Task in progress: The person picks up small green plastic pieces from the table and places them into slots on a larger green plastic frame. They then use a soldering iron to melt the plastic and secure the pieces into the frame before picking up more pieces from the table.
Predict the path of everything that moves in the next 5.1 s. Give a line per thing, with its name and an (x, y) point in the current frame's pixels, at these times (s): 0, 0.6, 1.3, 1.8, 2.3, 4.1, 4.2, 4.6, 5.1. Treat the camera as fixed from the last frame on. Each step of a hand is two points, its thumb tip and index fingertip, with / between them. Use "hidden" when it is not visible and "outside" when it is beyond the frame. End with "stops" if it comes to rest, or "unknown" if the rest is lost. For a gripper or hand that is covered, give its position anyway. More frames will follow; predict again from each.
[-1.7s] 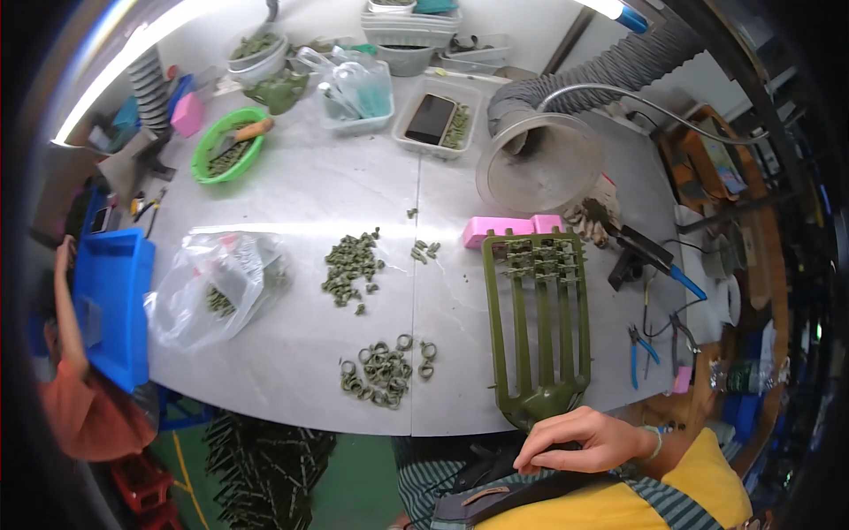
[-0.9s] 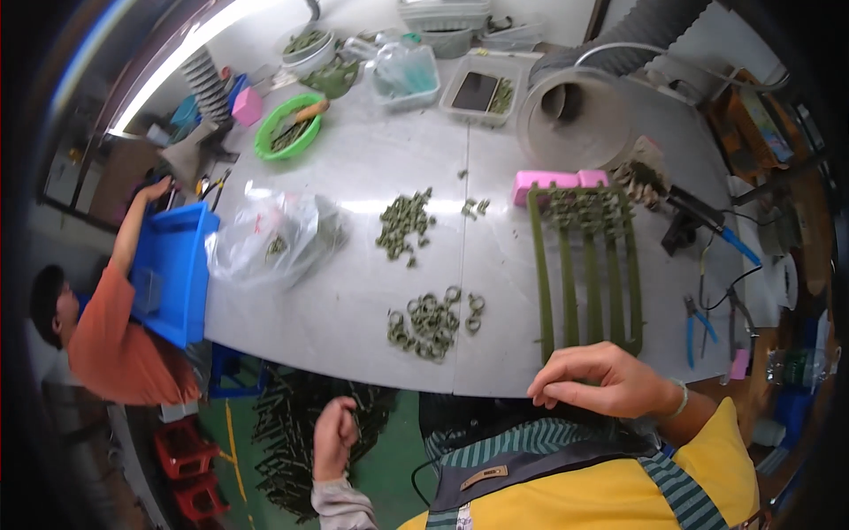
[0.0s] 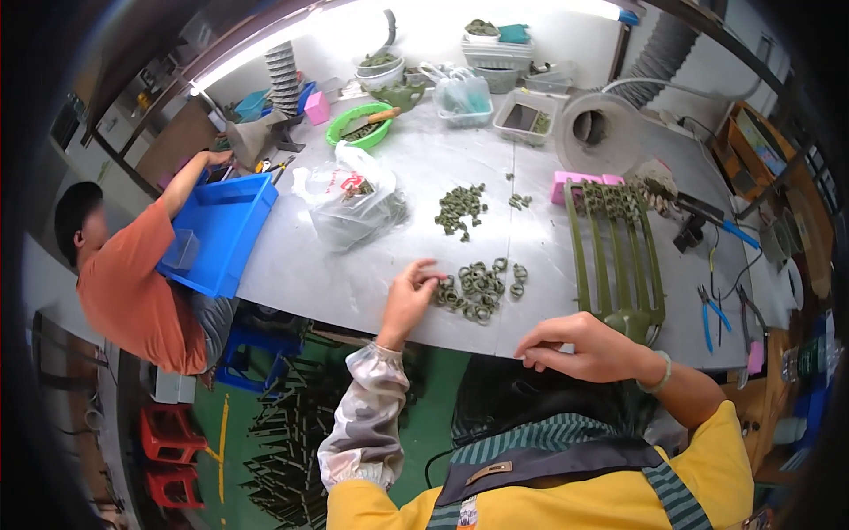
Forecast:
clear plastic bag of green pieces: (348, 199) (353, 216) (356, 238) (359, 240) (343, 250) (345, 212) stops
handful of green rings: hidden hidden hidden hidden hidden (409, 249) (408, 250) (397, 261) hidden
left hand: (436, 282)/(436, 262) (369, 251)/(349, 236) (346, 279)/(341, 261) (356, 277)/(342, 238) (359, 279)/(355, 249) (399, 254)/(403, 245) (401, 252)/(407, 243) (391, 247)/(398, 238) (433, 240)/(432, 228)
right hand: (534, 355)/(523, 353) (383, 211)/(379, 210) (355, 233)/(351, 227) (353, 235)/(354, 232) (348, 237)/(348, 238) (452, 198)/(444, 199) (462, 192)/(452, 193) (732, 231)/(721, 231) (746, 230)/(736, 232)

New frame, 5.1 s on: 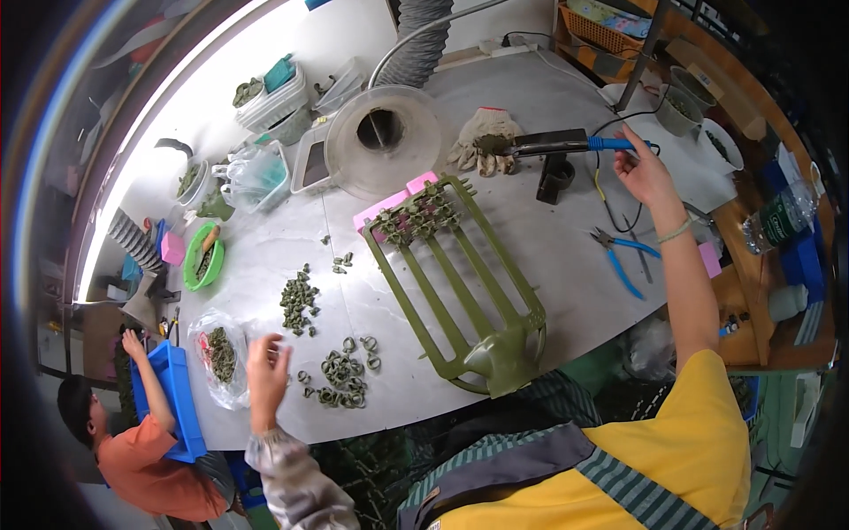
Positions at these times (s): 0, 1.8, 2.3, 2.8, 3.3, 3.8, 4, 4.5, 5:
blue-handled soldering iron: (576, 144) (629, 151) (505, 308) (442, 302) (432, 292) (435, 295) (439, 310) (440, 324) (443, 322)
small green ring: hidden (291, 316) (365, 230) (362, 229) (364, 230) (369, 226) (360, 233) stops
small green ring: hidden hidden hidden hidden hidden hidden hidden (278, 358) (304, 319)
left hand: (287, 349)/(280, 339) (297, 323)/(295, 308) (365, 231)/(362, 223) (363, 229)/(360, 219) (368, 232)/(364, 224) (370, 229)/(368, 220) (351, 237)/(346, 220) (278, 375)/(277, 359) (305, 327)/(299, 310)
right hand: (628, 129)/(617, 135) (706, 182)/(693, 168) (581, 334)/(562, 328) (490, 340)/(476, 324) (467, 329)/(458, 313) (470, 337)/(459, 319) (484, 351)/(471, 336) (500, 363)/(482, 348) (495, 361)/(479, 347)

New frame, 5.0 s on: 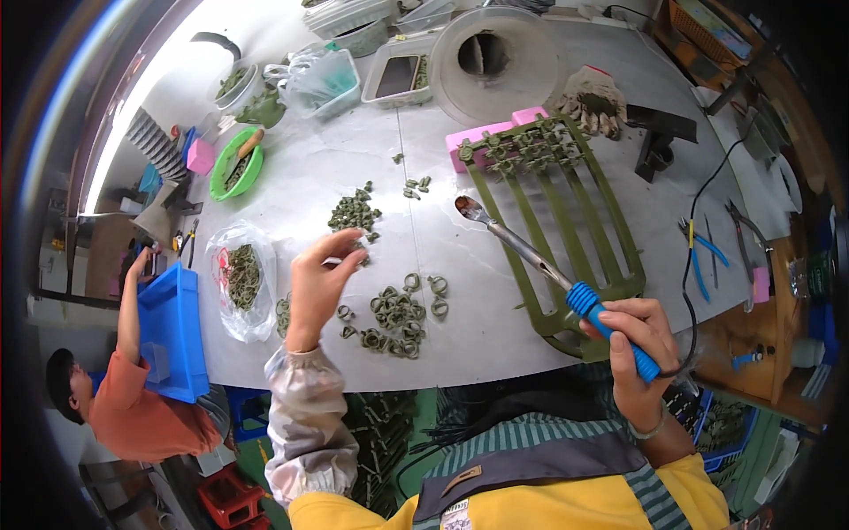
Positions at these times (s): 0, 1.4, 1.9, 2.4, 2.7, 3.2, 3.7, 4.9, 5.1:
blue-handled soldering iron: (557, 277) (580, 269) (567, 284) (577, 269) (568, 255) (574, 260) (572, 285) (577, 255) (583, 267)
small green ring: (363, 245) (471, 163) stops
small green ring: hidden hidden (316, 308) (460, 201) (474, 169) (474, 165) (475, 174) stops
small green ring: hidden hidden hidden hidden hidden hidden (296, 275) (490, 183) (481, 184)
left hand: (361, 256)/(357, 234) (380, 163)/(377, 147) (316, 318)/(320, 302) (450, 201)/(451, 189) (468, 175)/(467, 158) (464, 176)/(467, 160) (295, 289)/(296, 269) (480, 185)/(480, 173) (473, 189)/(473, 177)
right hand: (610, 332)/(601, 314) (632, 319)/(622, 302) (631, 334)/(618, 318) (625, 319)/(619, 301) (611, 306)/(608, 287) (620, 310)/(616, 294) (637, 329)/(624, 316) (618, 301)/(615, 284) (631, 310)/(625, 297)

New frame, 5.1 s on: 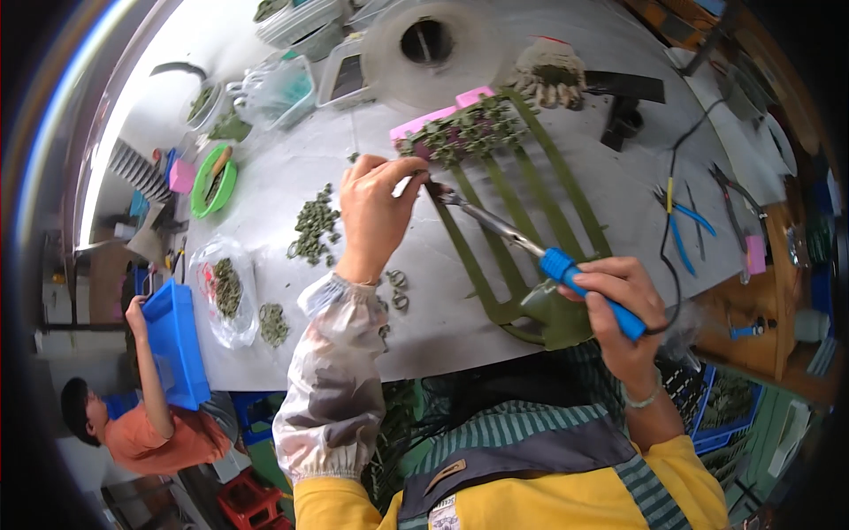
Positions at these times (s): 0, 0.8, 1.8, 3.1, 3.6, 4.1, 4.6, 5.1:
blue-handled soldering iron: (533, 249) (535, 282) (548, 259) (550, 276) (547, 284) (544, 286) (557, 278) (569, 273)
handful of green rings: (273, 323) (273, 323) (273, 323) (273, 323) (280, 294) (284, 285) stops
small green ring: hidden (298, 238) (442, 187) (434, 186) stops
small green ring: hidden hidden hidden hidden hidden (280, 280) (349, 247) (418, 220)
left hand: (425, 178)/(424, 165) (301, 245)/(293, 228) (436, 190)/(438, 180) (292, 319)/(279, 300) (296, 294)/(283, 282) (286, 285)/(281, 271) (350, 251)/(350, 235) (416, 227)/(419, 215)
right hand: (591, 294)/(582, 280) (612, 322)/(597, 312) (604, 301)/(595, 287) (623, 309)/(608, 301) (624, 317)/(611, 310) (621, 318)/(607, 310) (626, 320)/(614, 308) (629, 315)/(620, 302)

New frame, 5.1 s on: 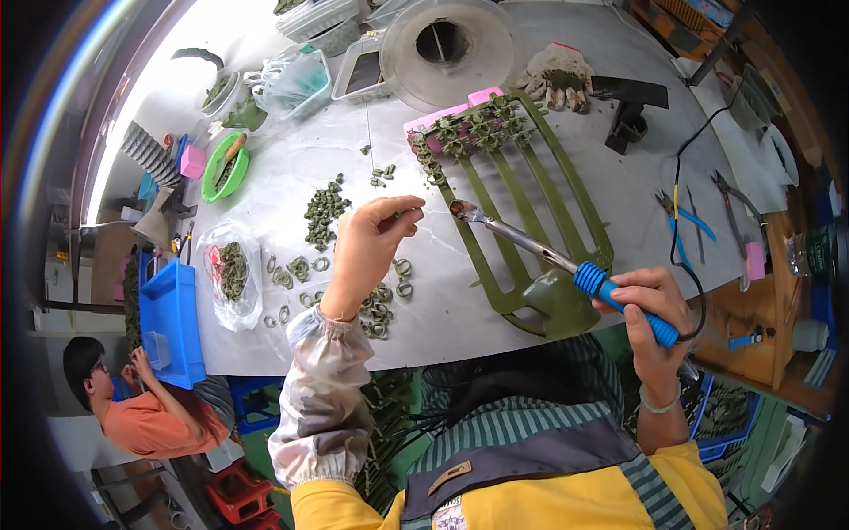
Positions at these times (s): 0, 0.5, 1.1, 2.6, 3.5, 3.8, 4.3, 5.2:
blue-handled soldering iron: (565, 264) (554, 259) (552, 261) (560, 283) (563, 266) (554, 257) (581, 282) (581, 287)
small green ring: (419, 211) (446, 192) (437, 191) (444, 194) stops
small green ring: hidden hidden hidden (326, 262) (451, 201) (455, 201) (449, 208) (449, 208)
left hand: (417, 220)/(420, 209) (436, 193)/(439, 180) (437, 195)/(439, 186) (326, 267)/(324, 256) (445, 203)/(447, 192) (450, 201)/(452, 193) (318, 225)/(318, 220) (343, 271)/(341, 256)
right hand: (624, 305)/(615, 291) (608, 300)/(600, 286) (611, 298)/(604, 287) (634, 320)/(622, 310) (620, 304)/(611, 290) (608, 294)/(601, 283) (656, 315)/(644, 305) (645, 320)/(636, 313)

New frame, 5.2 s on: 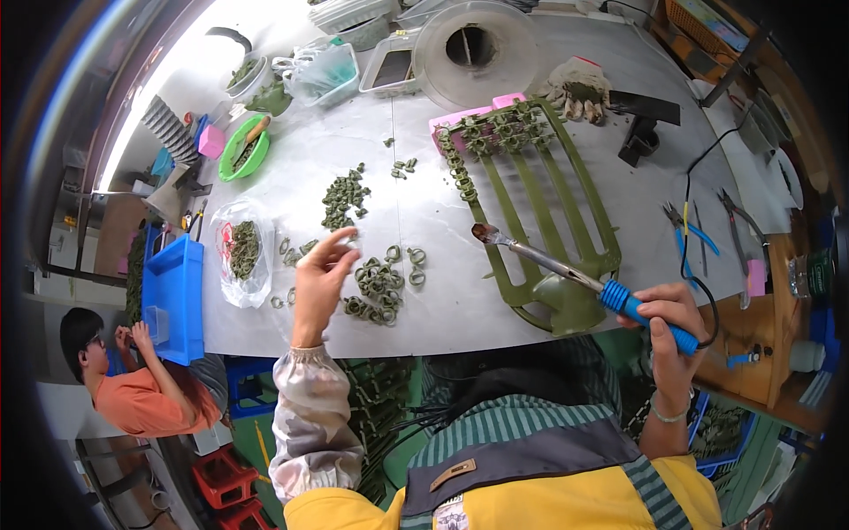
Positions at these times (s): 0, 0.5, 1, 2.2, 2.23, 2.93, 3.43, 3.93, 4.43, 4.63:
blue-handled soldering iron: (590, 282) (584, 276) (577, 268) (599, 289) (599, 288) (583, 273) (607, 296) (605, 303) (610, 302) (607, 293)
small green ring: (354, 240) (465, 208) (480, 205) (474, 216) stops
small green ring: hidden hidden hidden (407, 240) (418, 238) (483, 219) hidden hidden hidden hidden
small green ring: hidden hidden hidden hidden hidden hidden hidden hidden (377, 245) (423, 252)
left hand: (357, 257)/(356, 242) (461, 214)/(463, 199) (468, 209)/(471, 198) (393, 248)/(396, 233) (414, 247)/(417, 231) (478, 219)/(480, 212) (338, 221)/(335, 214) (386, 255)/(382, 239) (380, 248)/(376, 231) (422, 260)/(425, 248)
right hand: (649, 317)/(641, 310) (637, 311)/(630, 300) (627, 304)/(621, 294) (657, 325)/(648, 314) (657, 324)/(648, 314) (631, 308)/(626, 297) (677, 324)/(666, 318) (679, 334)/(665, 323) (679, 331)/(669, 323) (672, 324)/(663, 317)

